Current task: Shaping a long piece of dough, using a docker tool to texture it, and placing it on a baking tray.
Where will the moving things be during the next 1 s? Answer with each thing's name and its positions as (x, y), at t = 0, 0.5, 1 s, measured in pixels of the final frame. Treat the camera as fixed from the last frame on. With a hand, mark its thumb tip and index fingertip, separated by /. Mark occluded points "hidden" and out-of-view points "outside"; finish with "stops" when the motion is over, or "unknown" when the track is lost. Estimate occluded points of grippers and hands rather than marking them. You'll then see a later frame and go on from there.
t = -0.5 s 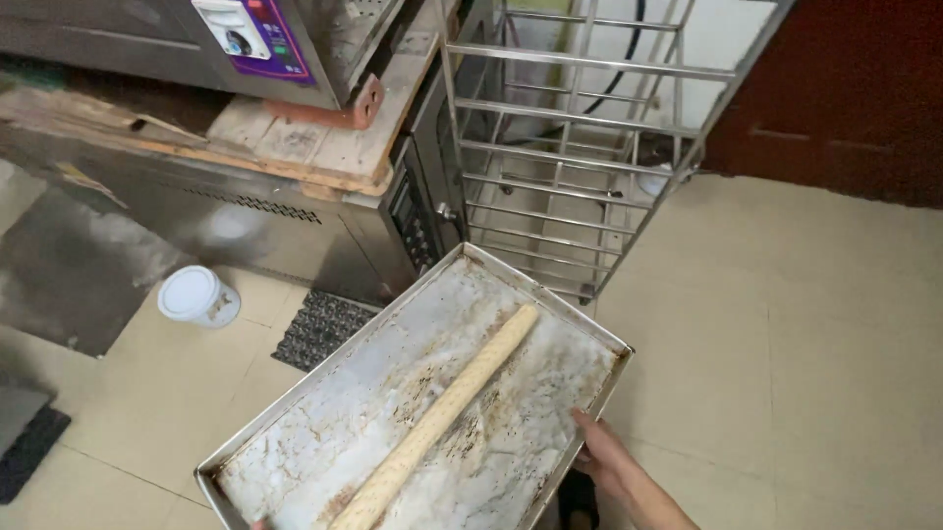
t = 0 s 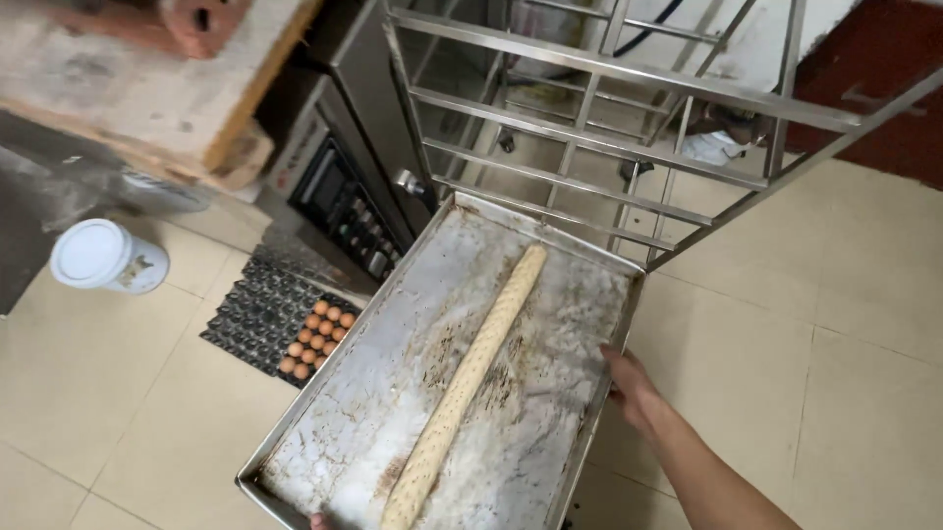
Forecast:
metal baking tray with long dough: (460, 371) (463, 300) (509, 136)
right hand: (597, 339)/(614, 346) (582, 310)/(587, 298) (638, 295)/(624, 294)

